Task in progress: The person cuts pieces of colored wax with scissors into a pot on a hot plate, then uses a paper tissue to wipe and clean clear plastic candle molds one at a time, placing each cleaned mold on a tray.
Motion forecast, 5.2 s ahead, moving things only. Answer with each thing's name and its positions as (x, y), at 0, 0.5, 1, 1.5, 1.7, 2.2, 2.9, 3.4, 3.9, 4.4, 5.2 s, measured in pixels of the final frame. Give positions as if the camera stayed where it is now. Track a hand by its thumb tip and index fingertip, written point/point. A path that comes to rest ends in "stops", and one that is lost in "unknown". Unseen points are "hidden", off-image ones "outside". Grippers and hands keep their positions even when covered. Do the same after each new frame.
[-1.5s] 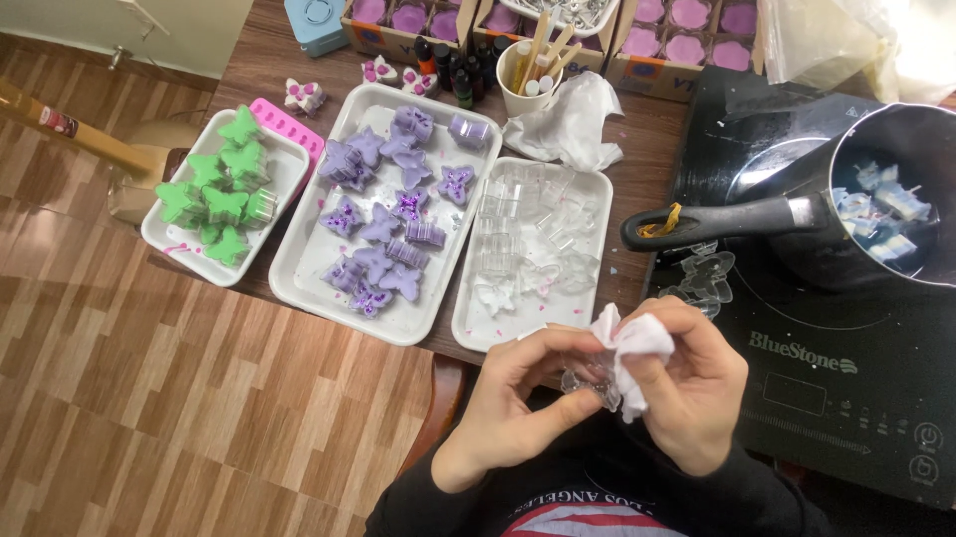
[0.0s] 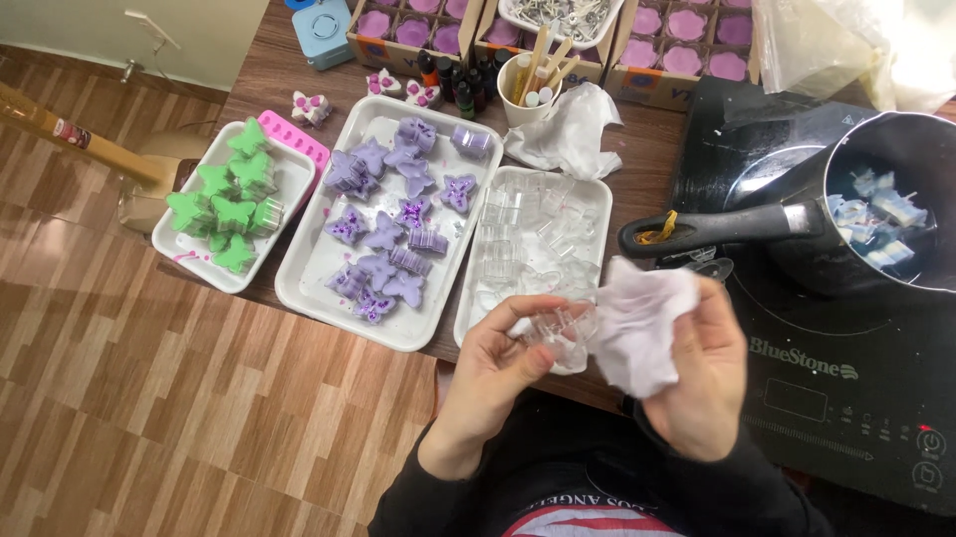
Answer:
white paper tissue: (642, 324) (600, 321) (611, 336) (631, 314) (631, 327) (623, 338) (651, 321) (659, 325) (649, 307) (610, 338) (605, 342)
clear plastic candle mold: (560, 334) (549, 320) (567, 353) (573, 314) (553, 331) (572, 368) hidden hidden hidden hidden hidden
clear plastic candle mold: (493, 302) (493, 302) (493, 302) (493, 302) (493, 302) (493, 302) (493, 302) (493, 302) (496, 306) (533, 336) (543, 316)
left hand: (550, 353)/(562, 306) (556, 338)/(557, 288) (573, 379)/(571, 319) (571, 343)/(569, 280) (577, 354)/(560, 284) (580, 388)/(581, 327) (556, 361)/(547, 324) (541, 343)/(546, 304) (500, 327)/(480, 273) (554, 378)/(519, 303) (551, 342)/(525, 306)
right hand: (683, 307)/(674, 282) (626, 340)/(611, 279) (606, 350)/(587, 311) (622, 324)/(627, 296) (622, 338)/(628, 313) (604, 368)/(593, 331) (646, 332)/(632, 306) (682, 357)/(651, 333) (651, 337)/(667, 283) (592, 364)/(615, 318) (676, 374)/(605, 319)

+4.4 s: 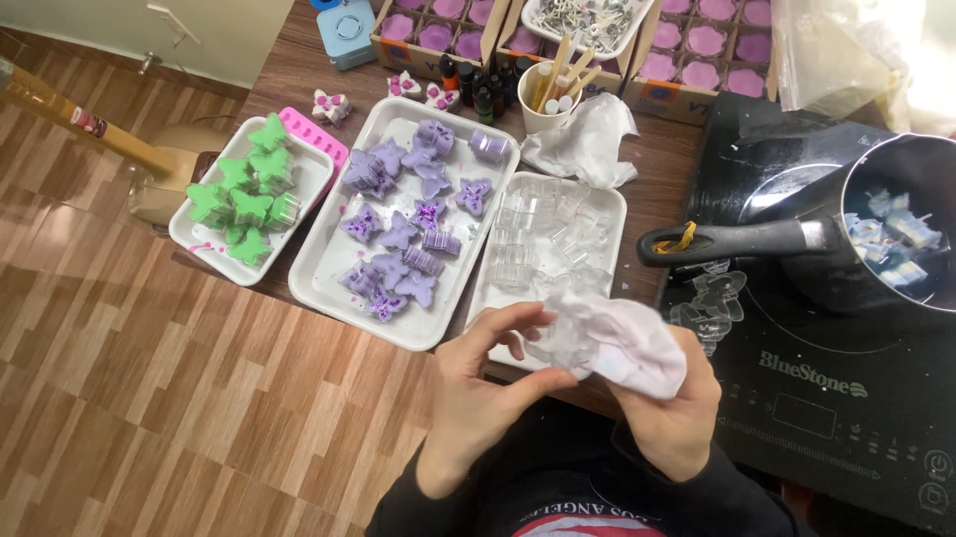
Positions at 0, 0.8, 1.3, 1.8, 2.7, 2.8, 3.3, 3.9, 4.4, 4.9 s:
white paper tissue: (627, 343) (623, 346) (641, 359) (643, 368) (650, 345) (654, 345) (640, 345) (648, 358) (646, 384) (662, 359)
clear plastic candle mold: (562, 337) (571, 317) (598, 341) (598, 336) (604, 327) (604, 326) (606, 338) (610, 355) (613, 366) (624, 345)
left hand: (571, 380)/(539, 304) (569, 345)/(544, 308) (616, 370)/(586, 334) (588, 357)/(570, 324) (614, 359)/(592, 282) (606, 357)/(592, 288) (599, 359)/(596, 305) (616, 379)/(609, 308) (605, 382)/(604, 329) (597, 361)/(602, 311)
right hand: (608, 369)/(633, 323) (696, 381)/(624, 323) (621, 359)/(631, 329) (621, 358)/(627, 342) (638, 347)/(637, 315) (653, 329)/(643, 315) (630, 339)/(622, 309) (634, 359)/(636, 323) (632, 380)/(627, 352) (663, 339)/(642, 318)

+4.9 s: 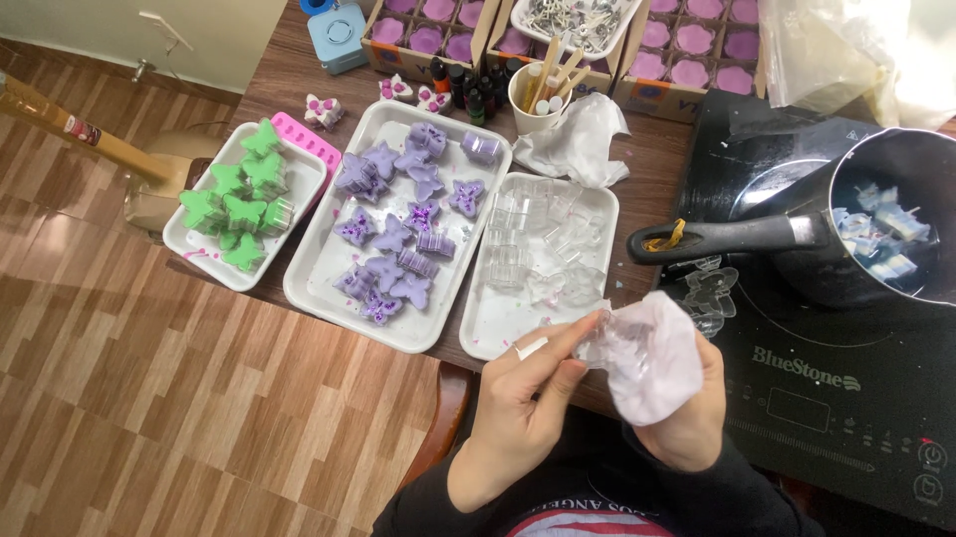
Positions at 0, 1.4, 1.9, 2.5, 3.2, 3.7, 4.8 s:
white paper tissue: (656, 358) (632, 378) (622, 412) (634, 389) (633, 392) (640, 386) (628, 371)
clear plastic candle mold: (612, 343) (595, 325) (598, 357) (601, 359) (601, 382) (593, 373) (592, 375)
left hand: (590, 360)/(594, 310) (601, 362)/(575, 329) (601, 394)/(567, 316) (612, 384)/(598, 335) (605, 395)/(607, 342) (592, 407)/(592, 338) (605, 418)/(608, 343)
right hand: (656, 338)/(636, 317) (632, 358)/(637, 339) (610, 401)/(623, 390) (621, 379)/(611, 342) (634, 387)/(609, 358) (633, 364)/(618, 351) (616, 355)/(616, 353)

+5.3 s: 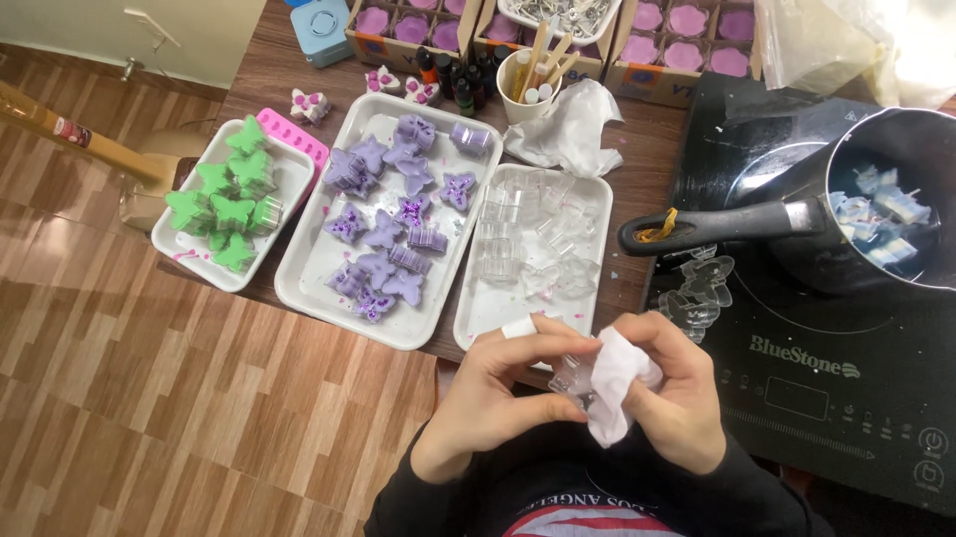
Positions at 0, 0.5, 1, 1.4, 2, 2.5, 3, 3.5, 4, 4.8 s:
white paper tissue: (615, 383) (617, 381) (614, 373) (610, 372) (614, 356) (613, 353) (593, 345) (604, 360) (631, 345) (687, 354)
clear plastic candle mold: (574, 374) (574, 372) (573, 368) (565, 373) (576, 346) (576, 346) (557, 333) (560, 330) (588, 331) hidden
left hand: (585, 419)/(595, 348) (575, 406)/(584, 338) (580, 404)/(588, 337) (574, 408)/(581, 346) (580, 375)/(556, 325) (590, 361)/(560, 327) (567, 348)/(553, 325) (569, 354)/(563, 336) (579, 354)/(561, 328) (489, 328)/(481, 313)
right hand: (607, 383)/(605, 345) (611, 379)/(599, 344) (623, 353)/(606, 330) (603, 370)/(592, 338) (611, 346)/(598, 312) (616, 338)/(604, 323) (588, 354)/(591, 300) (589, 353)/(586, 302) (628, 323)/(627, 315) (709, 325)/(671, 314)

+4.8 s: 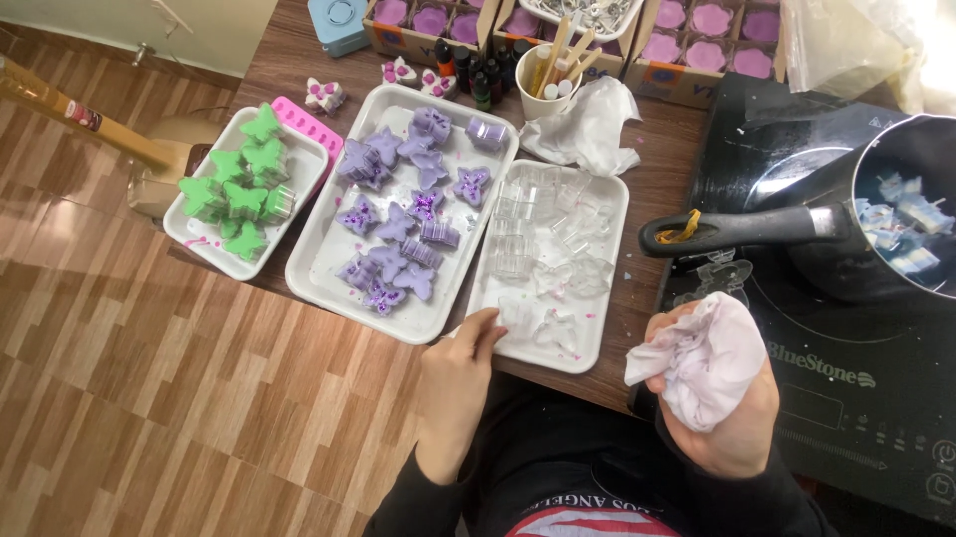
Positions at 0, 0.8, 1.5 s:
white paper tissue: (702, 358) (694, 359) (647, 365)
clear plastic candle mold: (512, 255) (516, 255) (573, 317)
left hand: (498, 325)/(491, 310) (535, 269)/(499, 229) (582, 374)/(542, 302)
right hand: (726, 329)/(687, 317) (717, 335)/(679, 323) (672, 336)/(641, 280)

